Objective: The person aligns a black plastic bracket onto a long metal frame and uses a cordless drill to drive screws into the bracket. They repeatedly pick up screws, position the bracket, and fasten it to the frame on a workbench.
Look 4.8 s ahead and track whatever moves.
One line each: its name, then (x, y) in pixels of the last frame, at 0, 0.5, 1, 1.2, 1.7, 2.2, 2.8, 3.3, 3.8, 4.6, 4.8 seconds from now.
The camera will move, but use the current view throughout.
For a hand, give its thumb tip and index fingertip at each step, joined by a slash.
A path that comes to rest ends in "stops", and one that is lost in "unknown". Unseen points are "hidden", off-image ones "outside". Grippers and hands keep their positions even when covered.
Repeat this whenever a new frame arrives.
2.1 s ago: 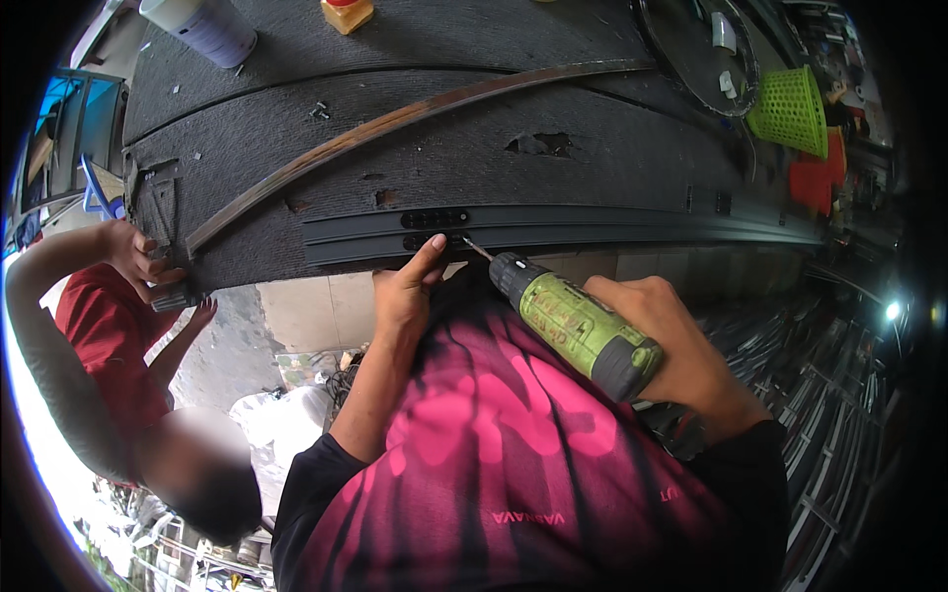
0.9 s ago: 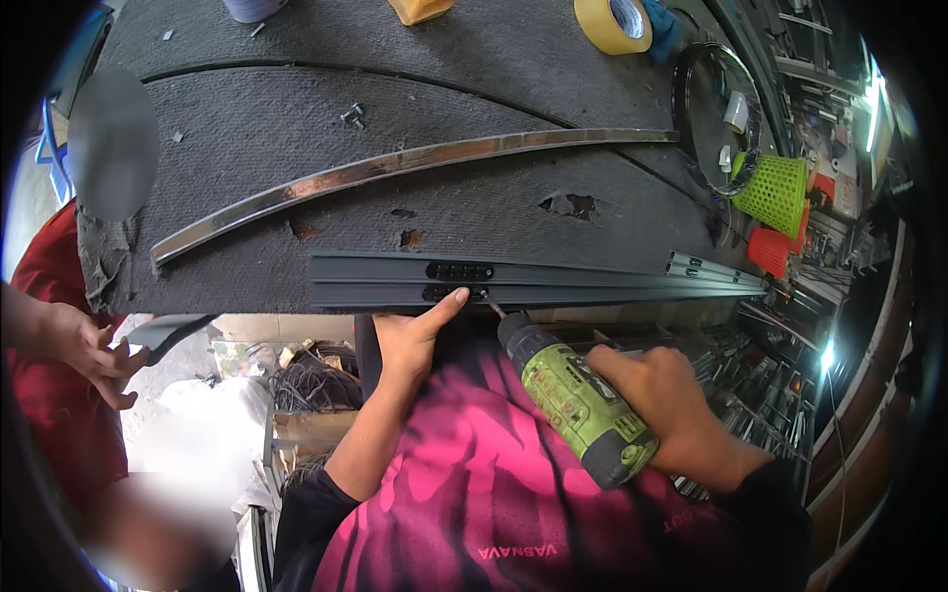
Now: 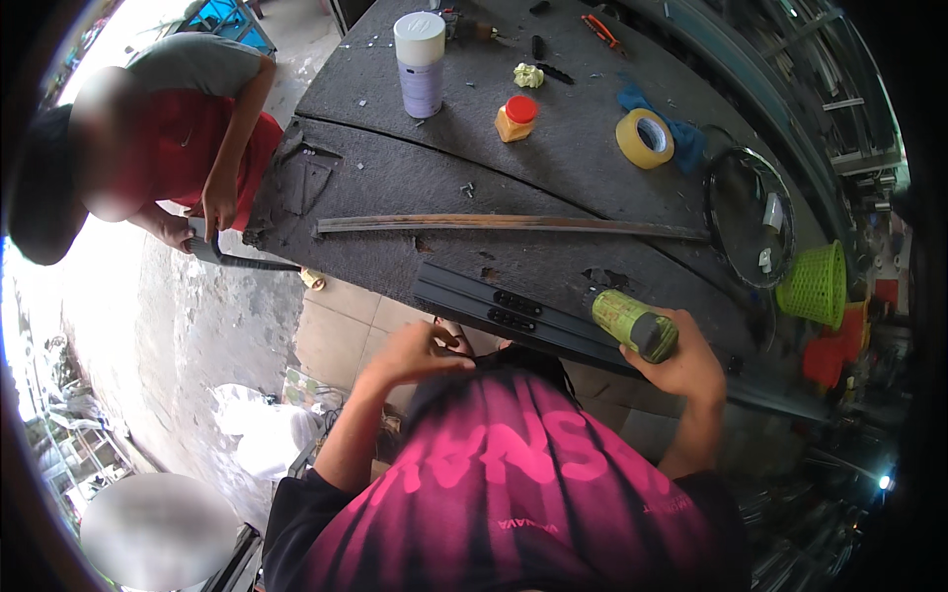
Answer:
green cordless drill: (633, 323) (628, 301) (635, 308) (631, 327) (586, 336) (584, 382) (582, 395) (584, 383) (619, 360) (603, 342) (606, 347)
small metal screw: hidden hidden hidden (497, 230) (445, 269) (446, 291) (459, 322) (450, 303) (516, 288) (503, 296) (505, 298)
left hand: (472, 357)/(457, 341) (455, 188)/(458, 177) (473, 200)/(476, 195) (488, 235)/(491, 217) (411, 276)/(430, 257) (416, 284)/(426, 279) (438, 308)/(448, 315) (428, 290)/(460, 282) (502, 329)/(512, 290) stops
right hand: (623, 356)/(631, 328) (619, 331)/(629, 310) (628, 342)/(651, 308) (621, 349)/(633, 322) (559, 369)/(555, 353) (547, 397)/(551, 374) (557, 413)/(562, 391) (550, 404)/(550, 381) (589, 384)/(587, 370) (580, 373)/(581, 359) (579, 376)/(580, 357)

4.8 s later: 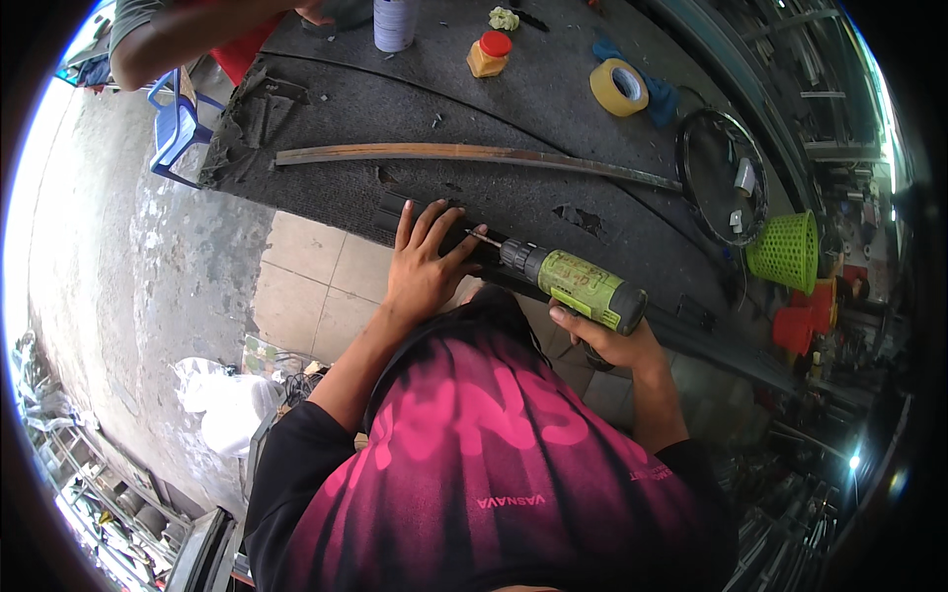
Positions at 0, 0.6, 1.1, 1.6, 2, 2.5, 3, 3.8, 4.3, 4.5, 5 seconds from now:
green cordless drill: (581, 286) (576, 282) (552, 264) (546, 260) (535, 263) (605, 241) (607, 262) (624, 278) (577, 262) (569, 257) (573, 312)
small metal screw: hidden hidden hidden hidden hidden hidden hidden (462, 152) (433, 201) (424, 218) (416, 270)
left hand: (471, 267)/(484, 232) (473, 271)/(484, 232) (474, 275)/(486, 239) (471, 276)/(477, 257) (469, 274)/(474, 256) (473, 274)/(485, 232) (439, 181)/(440, 150) (455, 153)/(451, 145) (424, 215)/(426, 206) (410, 223)/(412, 215) (402, 269)/(403, 267)
right hand: (553, 315)/(552, 297) (554, 313)/(556, 293) (573, 320)/(567, 240) (588, 298)/(551, 234) (558, 283)/(553, 234) (610, 280)/(608, 246) (595, 286)/(617, 260) (598, 297)/(614, 281) (580, 261)/(545, 258) (554, 293)/(540, 264) (552, 328)/(539, 306)

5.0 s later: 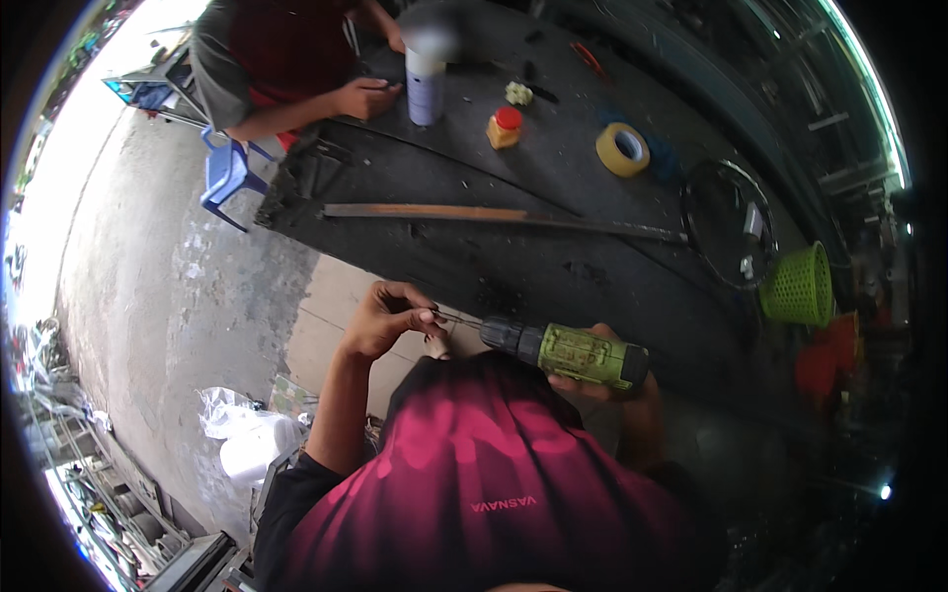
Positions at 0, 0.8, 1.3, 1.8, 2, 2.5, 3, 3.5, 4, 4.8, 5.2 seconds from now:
green cordless drill: (578, 354) (592, 347) (582, 339) (570, 326) (564, 323) (541, 323) (531, 314) (526, 312) (518, 301) (614, 301) (622, 277)
small metal screw: (440, 314) (490, 293) (482, 297) (480, 295) (477, 294) (472, 289) (469, 285) hidden hidden hidden hidden
left hand: (428, 312)/(429, 310) (489, 331)/(494, 303) (468, 323)/(498, 303) (484, 328)/(500, 306) (483, 325)/(505, 304) (483, 323)/(508, 307) (484, 327)/(509, 307) (480, 327)/(497, 313) (475, 322)/(484, 312) (477, 287)/(486, 255) (456, 188)/(465, 174)
right hand: (558, 368)/(547, 349) (565, 372)/(566, 364) (561, 368)/(561, 357) (562, 359)/(558, 334) (563, 364)/(559, 328) (563, 355)/(562, 317) (552, 342)/(554, 305) (561, 339)/(554, 300) (565, 312)/(554, 288) (604, 328)/(622, 295) (613, 312)/(622, 283)

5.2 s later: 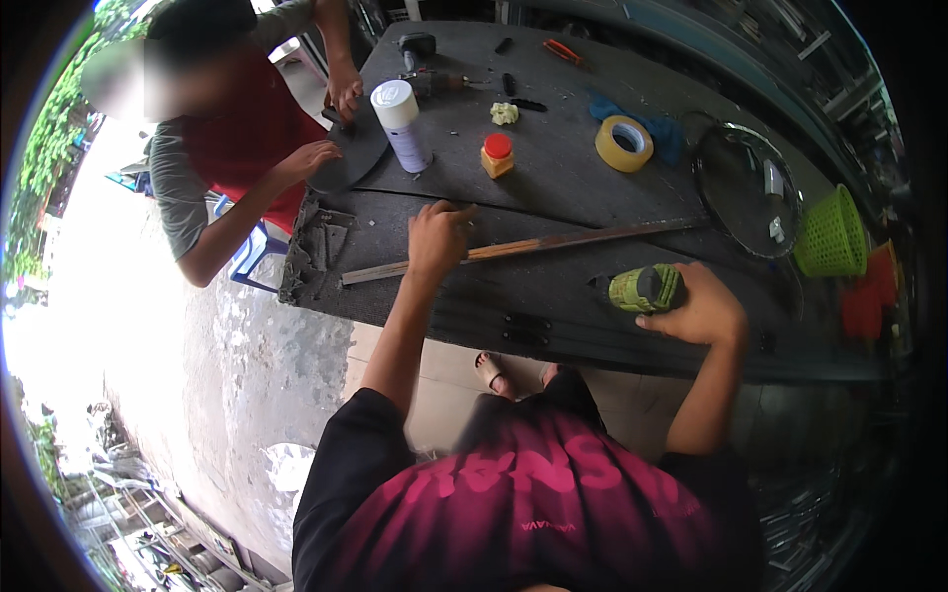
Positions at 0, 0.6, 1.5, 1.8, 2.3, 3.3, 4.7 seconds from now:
green cordless drill: (644, 289) (664, 316) (691, 300) (667, 259) (688, 270) stops
small metal screw: hidden (459, 224) (601, 293) (612, 325) (638, 362) (686, 359) (683, 360)
left hand: (465, 226)/(471, 210) (461, 226)/(458, 220) (598, 299)/(597, 289) (605, 328)/(606, 320) (625, 368)/(628, 359) (607, 360)/(544, 323) (635, 358)/(549, 305)
right hand: (642, 325)/(647, 292) (652, 347)/(657, 318) (693, 322)/(701, 293) (678, 283)/(688, 252) (651, 373)/(639, 368) (687, 361)/(686, 359) (683, 360)/(685, 359)

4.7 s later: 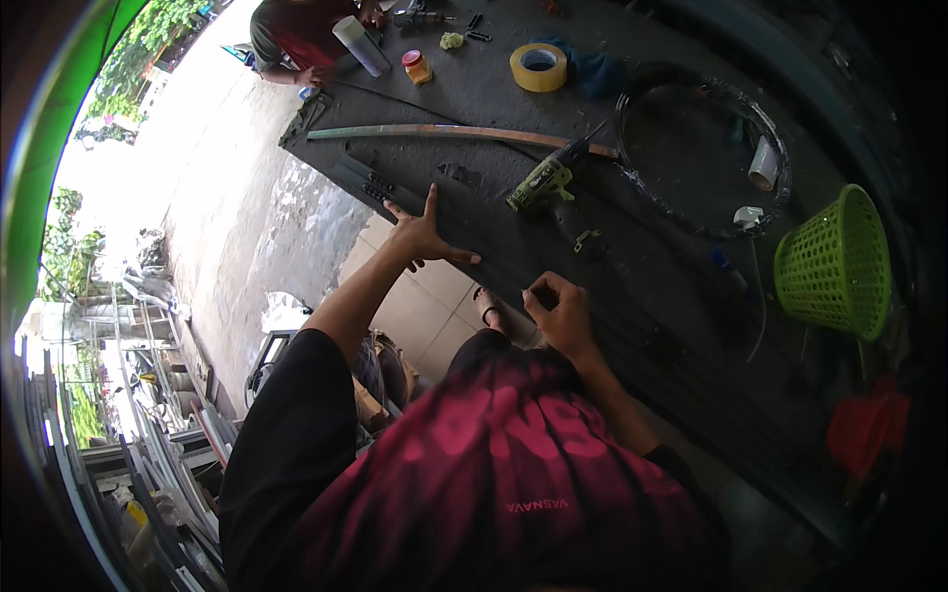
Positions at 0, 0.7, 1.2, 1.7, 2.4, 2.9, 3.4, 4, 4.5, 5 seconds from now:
small metal screw: (527, 292) (527, 294) (527, 295) (526, 294) (532, 291) (545, 283) (539, 279) (654, 347) (715, 346) hidden
left hand: (475, 261)/(422, 186) (474, 265)/(425, 184) (476, 265)/(424, 183) (477, 265)/(424, 184) (482, 260)/(424, 185) (497, 256)/(494, 209) (484, 265)/(494, 224) (579, 324)/(528, 242) (567, 332)/(517, 238) (569, 333)/(516, 246)
right hand: (525, 290)/(533, 294) (525, 294)/(533, 297) (526, 295)/(532, 298) (526, 292)/(533, 295) (528, 289)/(538, 295) (541, 282)/(551, 293) (534, 277)/(541, 285) (652, 349)/(656, 352) (715, 344)/(725, 344) (705, 328)/(719, 326)

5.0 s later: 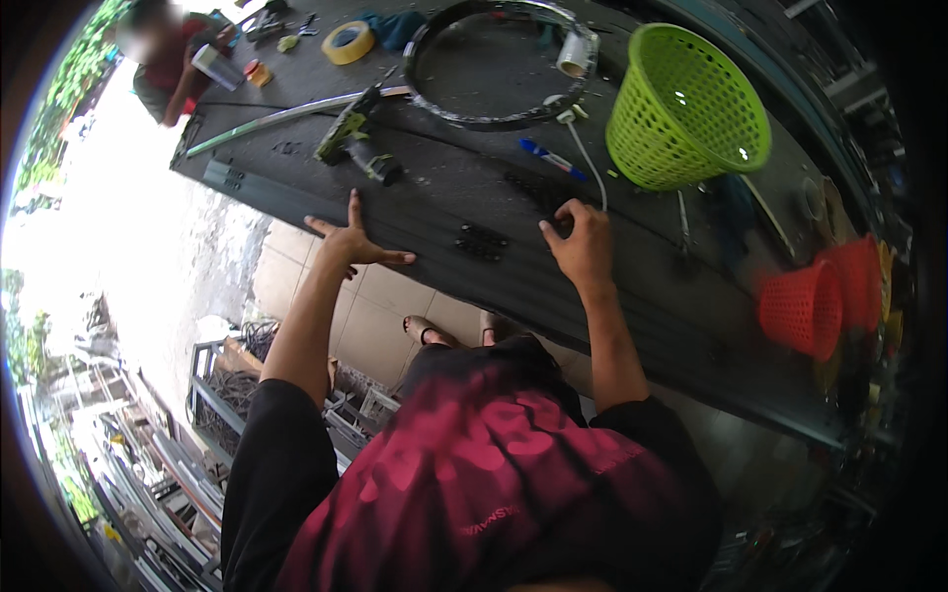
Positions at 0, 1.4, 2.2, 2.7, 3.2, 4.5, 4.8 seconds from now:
black plastic bracket: (560, 219) (439, 272) stops
black plastic bracket: (523, 186) (523, 186) (519, 190) (474, 236) (456, 251) (456, 249) (448, 215)
left hand: (406, 262)/(350, 199) (416, 267)/(353, 199) (413, 266)/(352, 200) (419, 261)/(353, 194) (421, 262)/(356, 197) (421, 261)/(357, 196) (415, 236)/(352, 191)
right hand: (546, 225)/(561, 218) (449, 279)/(449, 272) (515, 199)/(518, 185) (464, 242)/(467, 229) (453, 256)/(455, 248) (450, 248)/(454, 243) (428, 219)/(436, 208)

